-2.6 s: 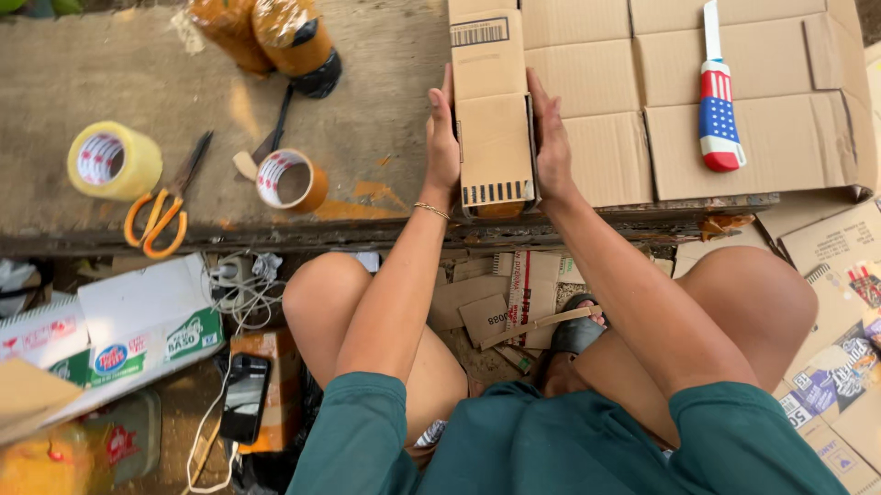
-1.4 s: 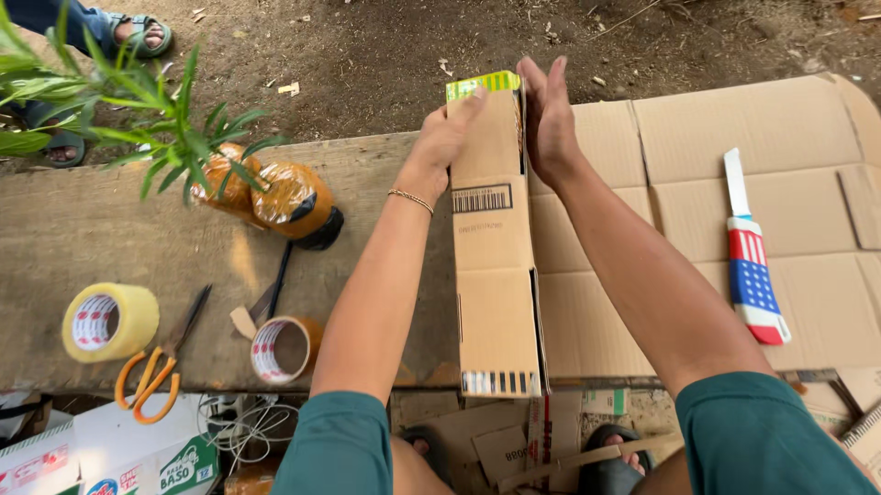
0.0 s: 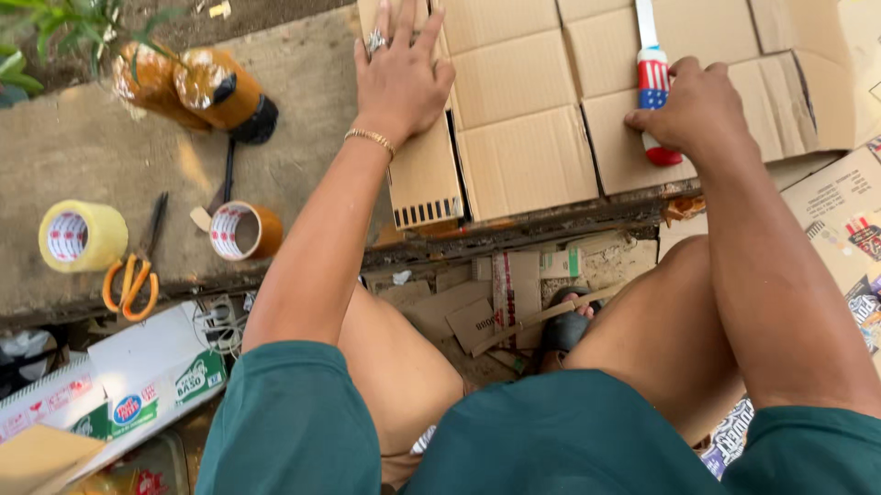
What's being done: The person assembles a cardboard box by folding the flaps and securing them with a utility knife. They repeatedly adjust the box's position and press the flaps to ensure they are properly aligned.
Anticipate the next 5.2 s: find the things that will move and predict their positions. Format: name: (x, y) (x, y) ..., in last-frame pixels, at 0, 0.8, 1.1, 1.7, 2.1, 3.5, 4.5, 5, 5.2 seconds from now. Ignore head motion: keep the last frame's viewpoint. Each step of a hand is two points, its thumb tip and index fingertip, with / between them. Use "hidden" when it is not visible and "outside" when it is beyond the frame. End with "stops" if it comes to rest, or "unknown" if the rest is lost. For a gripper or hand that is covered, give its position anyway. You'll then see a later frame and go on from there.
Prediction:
partly folded cardboard box sheet: (537, 96) (564, 95) (547, 99) (505, 105) (521, 130) (549, 66) (550, 102) (600, 107) (612, 120)
American flag utility knife: (654, 85) (481, 35) (455, 15) outside (488, 67) (697, 108) stops
left hand: (442, 67)/(437, 9) (432, 69)/(426, 14) (430, 75)/(425, 16) (438, 66)/(415, 4) (431, 44)/outside (437, 20)/outside (395, 91)/(394, 42) (500, 60)/(499, 56) (531, 76)/(518, 107)
right hand: (630, 121)/(685, 71) (484, 45)/(475, 10) (464, 35)/(453, 27) outside (473, 67)/(463, 49) (599, 74)/(606, 61) (480, 35)/(494, 68) (498, 45)/(518, 58) unknown

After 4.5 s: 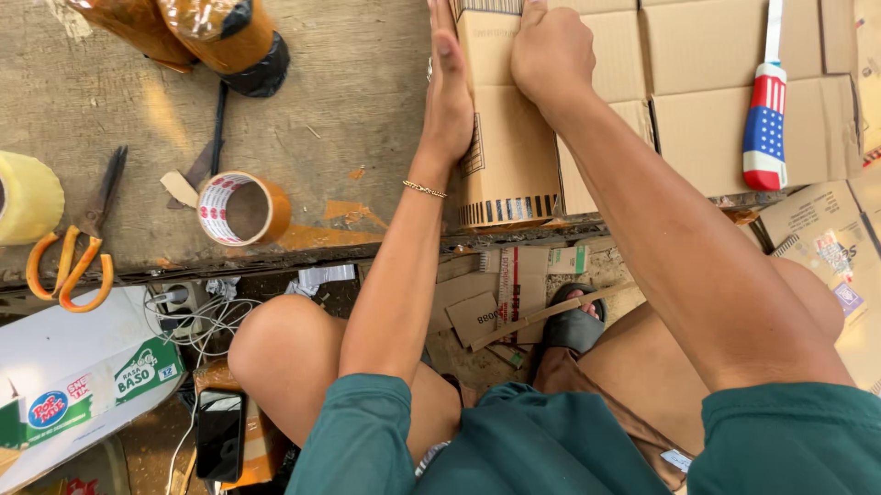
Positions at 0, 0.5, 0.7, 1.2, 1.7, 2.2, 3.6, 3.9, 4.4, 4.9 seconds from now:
partly folded cardboard box sheet: (606, 89) (651, 102) (667, 118) (647, 105) (651, 85) (645, 78) (605, 75) (552, 91) (556, 112) (562, 108)
left hand: (445, 50)/outside (568, 32)/(560, 27) (590, 56)/(564, 89) (570, 48)/(540, 55) (543, 108)/(494, 43) (541, 112)/(486, 51) outside outside outside (509, 92)/(456, 40)
right hand: outside/(536, 40) (547, 13)/(561, 32) unknown

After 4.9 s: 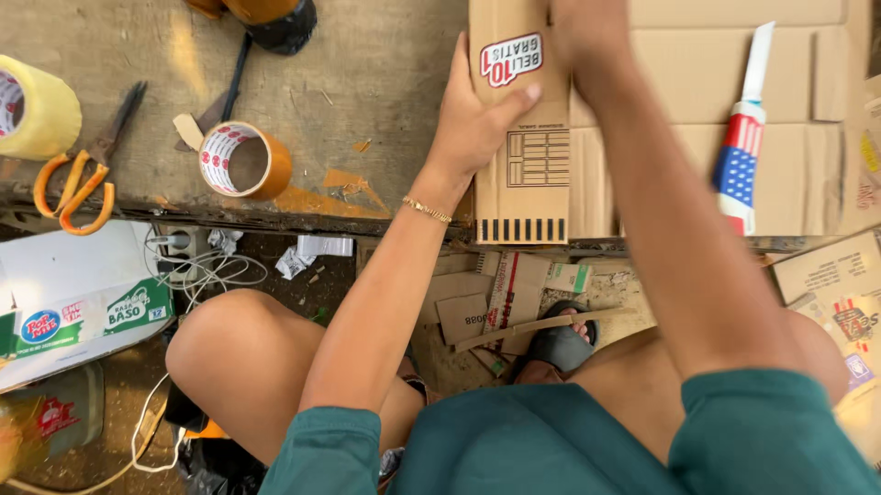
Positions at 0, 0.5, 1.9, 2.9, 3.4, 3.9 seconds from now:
partly folded cardboard box sheet: (585, 117) (622, 115) (640, 94) (630, 85) (627, 86) (586, 88)
American flag utility knife: (741, 148) (741, 148) (741, 148) (741, 148) (741, 148) outside
left hand: (532, 91)/(489, 31) (508, 165)/(473, 95) outside outside outside outside
right hand: (549, 7)/outside (566, 161)/(569, 94) (530, 179)/(558, 80) outside (670, 130)/(747, 97) (634, 36)/(643, 4)

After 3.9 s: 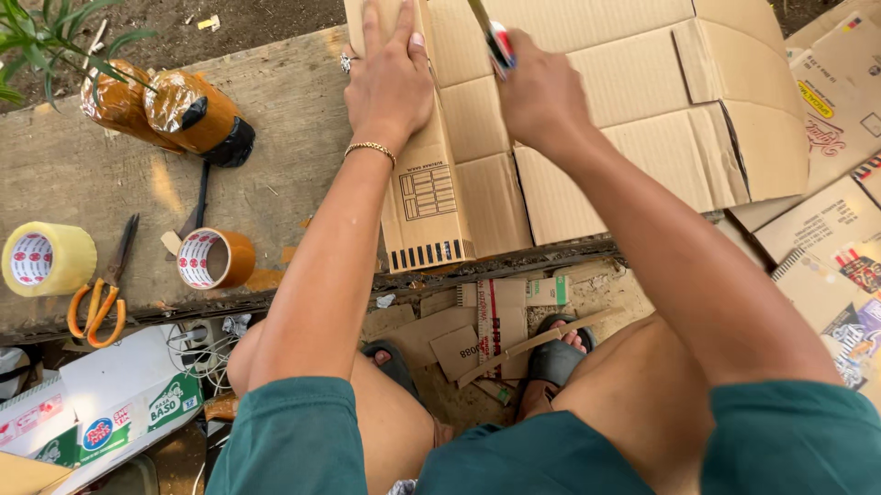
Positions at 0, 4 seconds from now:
partly folded cardboard box sheet: (496, 124) (512, 150)
American flag utility knife: (501, 48) (486, 105)
left hand: (416, 41)/(407, 0) (421, 42)/(405, 55)
right hand: (516, 74)/(518, 46) (483, 78)/(484, 79)

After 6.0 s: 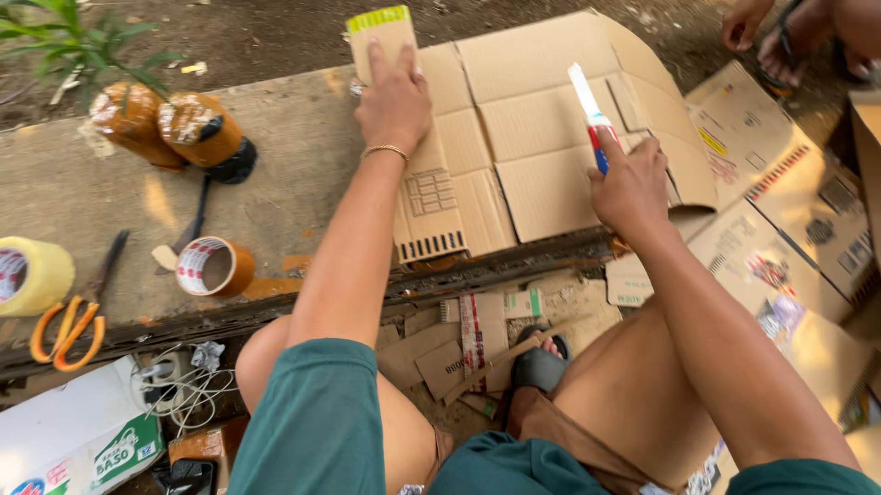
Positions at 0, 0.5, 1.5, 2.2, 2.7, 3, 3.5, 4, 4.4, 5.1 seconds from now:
partly folded cardboard box sheet: (502, 138) (497, 127) (506, 149) (523, 160) (532, 171) (526, 145) (500, 159) (507, 161) (510, 166) (503, 176)
American flag utility knife: (602, 140) (590, 157) (590, 157) hidden hidden hidden hidden hidden hidden hidden
left hand: (418, 70)/(407, 37) (416, 74)/(359, 54) (389, 136)/(382, 103) (461, 129)/(428, 86) (461, 134)/(434, 89) (458, 132)/(430, 84) (412, 89)/(391, 81) (418, 81)/(423, 75) (423, 85)/(419, 69) (429, 85)/(412, 66)
right hand: (591, 174)/(600, 131) (469, 125)/(472, 125) (462, 101)/(471, 132) (479, 124)/(457, 144) (479, 118)/(488, 119) (470, 70)/(464, 74) (454, 42)/(455, 76) (471, 48)/(455, 78) (472, 51)/(468, 82) (456, 68)/(469, 79)

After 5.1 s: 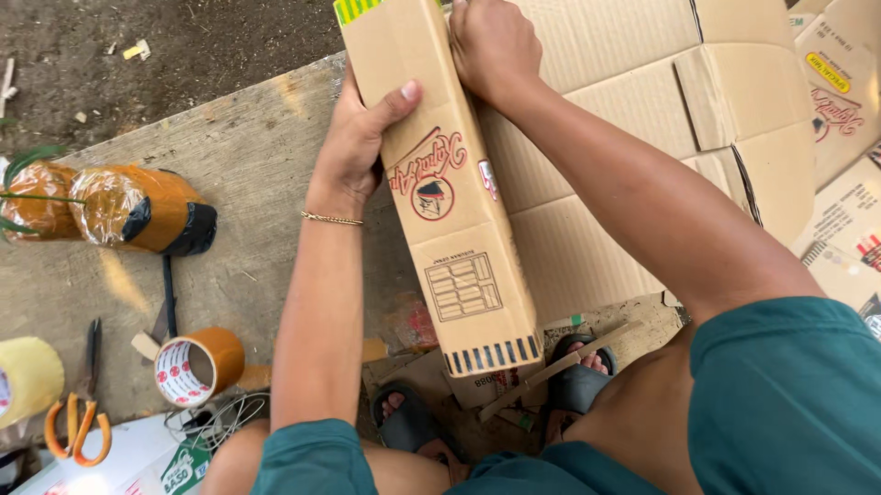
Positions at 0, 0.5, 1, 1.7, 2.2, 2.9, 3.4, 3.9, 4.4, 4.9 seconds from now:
partly folded cardboard box sheet: (530, 172) (530, 172) (539, 173) (563, 182) (576, 207) (538, 184) (562, 192) (573, 209) (566, 196) (547, 153)
left hand: (415, 83)/(389, 37) (371, 79)/(385, 77) (331, 108)/(318, 63) (431, 86)/(419, 89) unknown
right hand: (454, 14)/(475, 25) (429, 17)/(443, 32) (404, 60)/(391, 55) (477, 87)/(477, 84) (480, 210)/(470, 139) (542, 277)/(510, 166) (551, 240)/(500, 177) (558, 190)/(491, 181) (488, 225)/(487, 183) (485, 222)/(478, 166)

